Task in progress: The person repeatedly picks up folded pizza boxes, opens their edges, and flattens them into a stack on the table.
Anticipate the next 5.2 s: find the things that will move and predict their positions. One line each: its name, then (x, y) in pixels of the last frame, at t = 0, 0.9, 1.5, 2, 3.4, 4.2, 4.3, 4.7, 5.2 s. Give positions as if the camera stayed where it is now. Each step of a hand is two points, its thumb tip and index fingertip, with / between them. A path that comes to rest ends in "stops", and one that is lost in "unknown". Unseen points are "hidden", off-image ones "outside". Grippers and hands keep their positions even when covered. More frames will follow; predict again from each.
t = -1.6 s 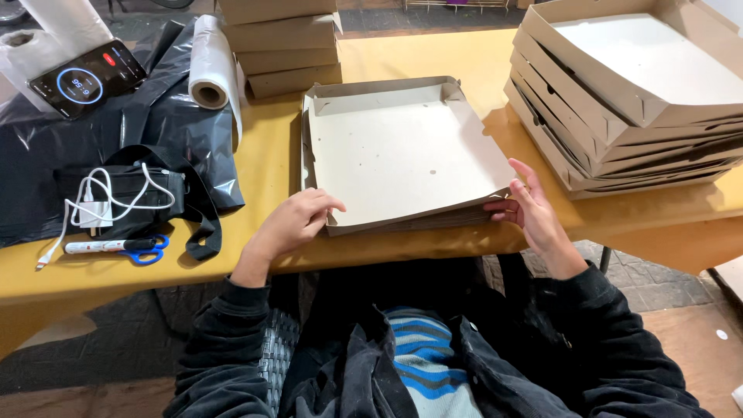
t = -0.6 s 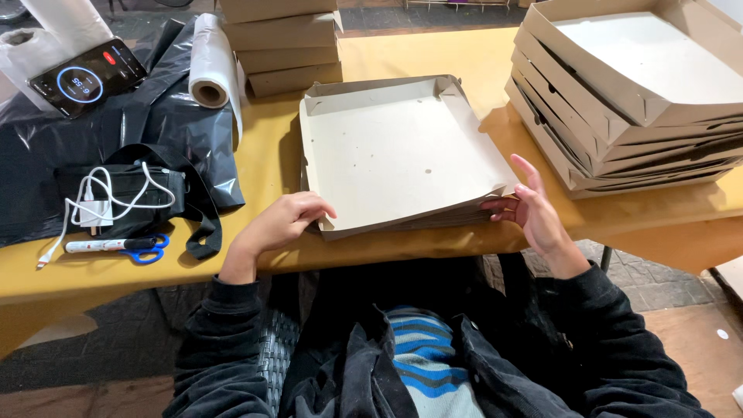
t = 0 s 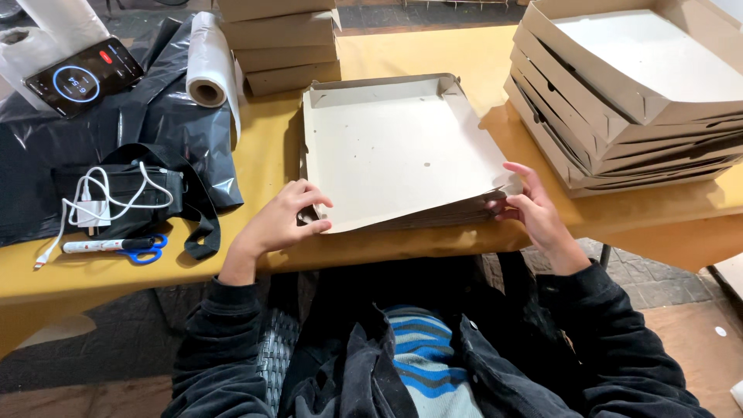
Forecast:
left hand: (331, 226)/(330, 209) (331, 229)/(324, 204) (329, 227)/(318, 198) (332, 230)/(322, 199) (318, 214)/(316, 209) (339, 219)/(329, 194) (339, 219)/(329, 194) (339, 218)/(329, 195) (402, 226)/(400, 202)
right hand: (511, 200)/(508, 163) (506, 192)/(490, 181) (481, 213)/(472, 195) (484, 216)/(474, 196) (488, 189)/(486, 190) (473, 217)/(467, 193) (473, 218)/(466, 193) (474, 216)/(467, 194) (531, 174)/(531, 174)

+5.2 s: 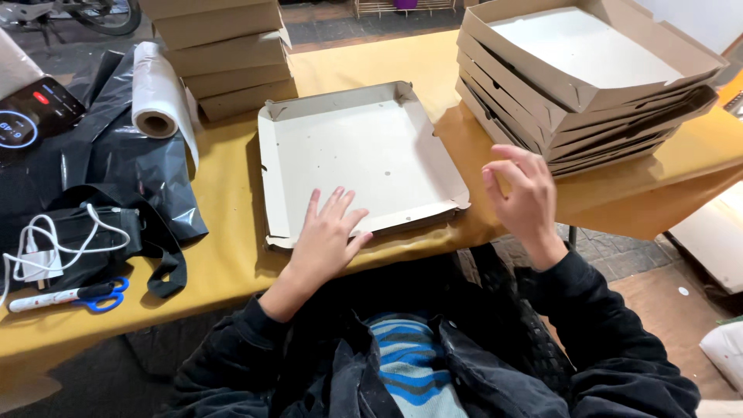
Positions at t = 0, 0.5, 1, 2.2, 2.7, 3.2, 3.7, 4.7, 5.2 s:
brown and white cardboard pizza box: (584, 49) (589, 45) (604, 32) (350, 149) (348, 169) stops
left hand: (372, 236)/(366, 213) (405, 254)/(413, 219) (404, 255)/(412, 217) (415, 255)/(423, 236) (424, 254)/(420, 251) (443, 215)/(445, 208) (451, 206)/(456, 188) (423, 226)/(424, 207) (339, 262)/(347, 232)
right hand: (486, 171)/(486, 171) (567, 93)/(580, 78) (582, 82)/(593, 79) (451, 188)/(455, 181) (448, 205)/(445, 194) (447, 212)/(442, 201) (454, 201)/(451, 181) (467, 194)/(452, 184) (462, 210)/(464, 199)

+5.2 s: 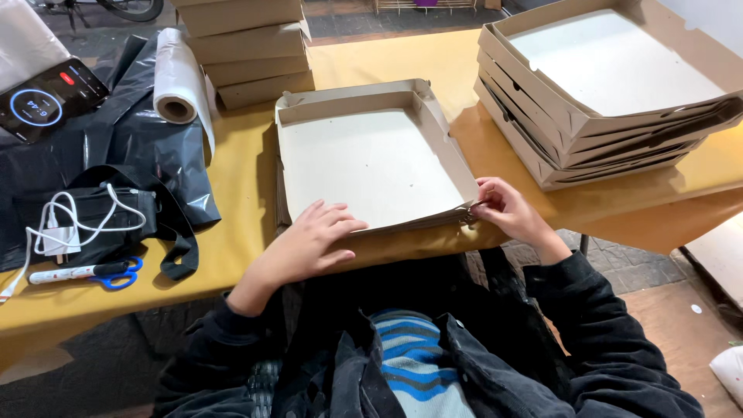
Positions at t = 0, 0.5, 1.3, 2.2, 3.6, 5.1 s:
brown and white cardboard pizza box: (369, 165) (370, 166) (380, 159) (372, 146) (400, 150) (403, 155)
left hand: (353, 256)/(362, 226) (307, 249)/(302, 243) (403, 247)/(399, 241) (420, 219)/(421, 214) (301, 204)/(315, 217) (349, 249)/(353, 224)
right hand: (478, 211)/(480, 201) (481, 202)/(483, 189) (466, 198)/(472, 179) (427, 237)/(428, 224) (474, 202)/(490, 194) (493, 193)/(494, 190)

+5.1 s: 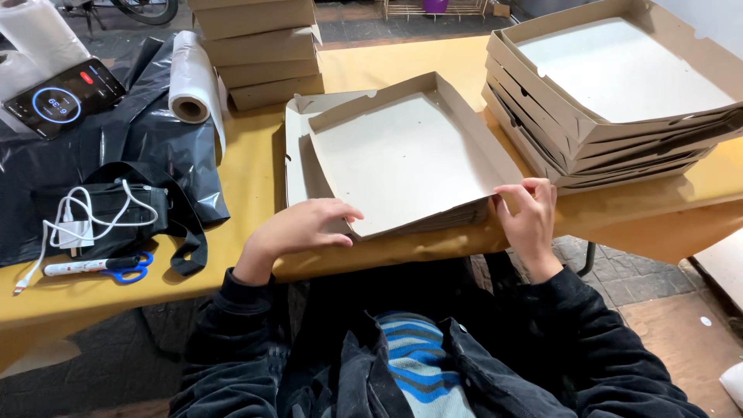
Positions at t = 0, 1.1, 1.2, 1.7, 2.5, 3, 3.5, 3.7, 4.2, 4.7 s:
brown and white cardboard pizza box: (409, 157) (415, 161) (410, 163) (396, 163) (377, 168) (365, 178) (380, 156) (381, 157) (380, 158) (392, 156)
left hand: (354, 247)/(358, 223) (344, 204)/(339, 191) (347, 205)/(338, 194) (366, 218)/(345, 205) (406, 253)/(399, 237) (367, 263)/(370, 251) (421, 232)/(426, 224) (424, 238)/(431, 223) (424, 235)/(427, 217) (356, 219)/(355, 210)
right hand: (497, 197)/(498, 193) (470, 215)/(468, 206) (469, 214)/(468, 203) (474, 208)/(480, 180) (466, 211)/(469, 192) (463, 214)/(463, 191) (451, 225)/(455, 203) (436, 243)/(436, 225) (438, 253)/(447, 234) (466, 223)/(474, 213)

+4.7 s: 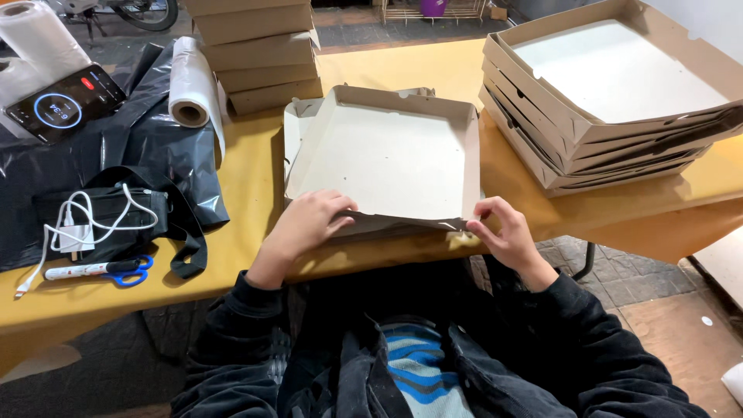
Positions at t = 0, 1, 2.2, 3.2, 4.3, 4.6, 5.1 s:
brown and white cardboard pizza box: (390, 158) (380, 160) (373, 161) stops
left hand: (354, 221)/(354, 212) (360, 248)/(371, 219) (355, 235)/(336, 206) (317, 188)/(304, 171) (324, 178)/(308, 157) stops
right hand: (465, 224)/(472, 215) (486, 201)/(477, 187) (469, 211)/(462, 191) (445, 165)/(440, 135) (441, 159)/(444, 128) (436, 129)/(436, 98) (437, 136)/(431, 114)

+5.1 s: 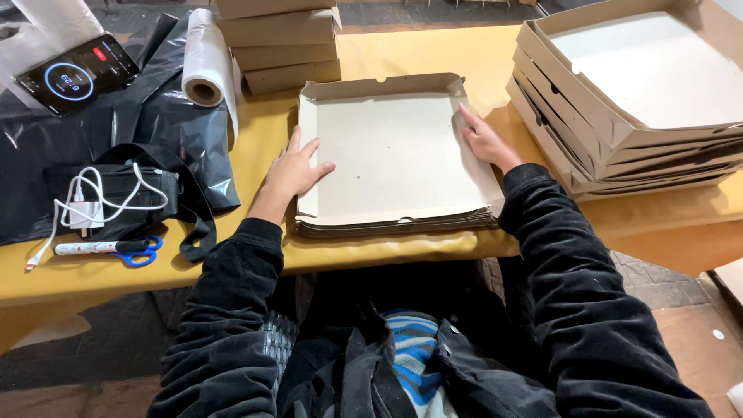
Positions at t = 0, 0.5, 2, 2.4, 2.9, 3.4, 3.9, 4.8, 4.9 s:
brown and white cardboard pizza box: (390, 151) (392, 152) (401, 161) (404, 157) (404, 157) hidden hidden hidden hidden
brown and white cardboard pizza box: (650, 66) (650, 66) (670, 66) (717, 36) (568, 21) (394, 128) (393, 152) stops
left hand: (334, 164)/(319, 141) (334, 163)/(317, 142) (462, 268)/(472, 256) (450, 246)/(457, 236) (403, 205)/(414, 190) (398, 237)/(413, 222) (452, 229)/(457, 206) (475, 199)/(477, 188) (476, 200)/(477, 191)
right hand: (460, 128)/(455, 104) (456, 133)/(457, 114) (629, 113)/(623, 111) (667, 57)/(677, 46) (581, 70)/(588, 83) (456, 174)/(459, 178) (480, 191)/(478, 178) (481, 196)/(485, 182) (485, 197)/(488, 182)

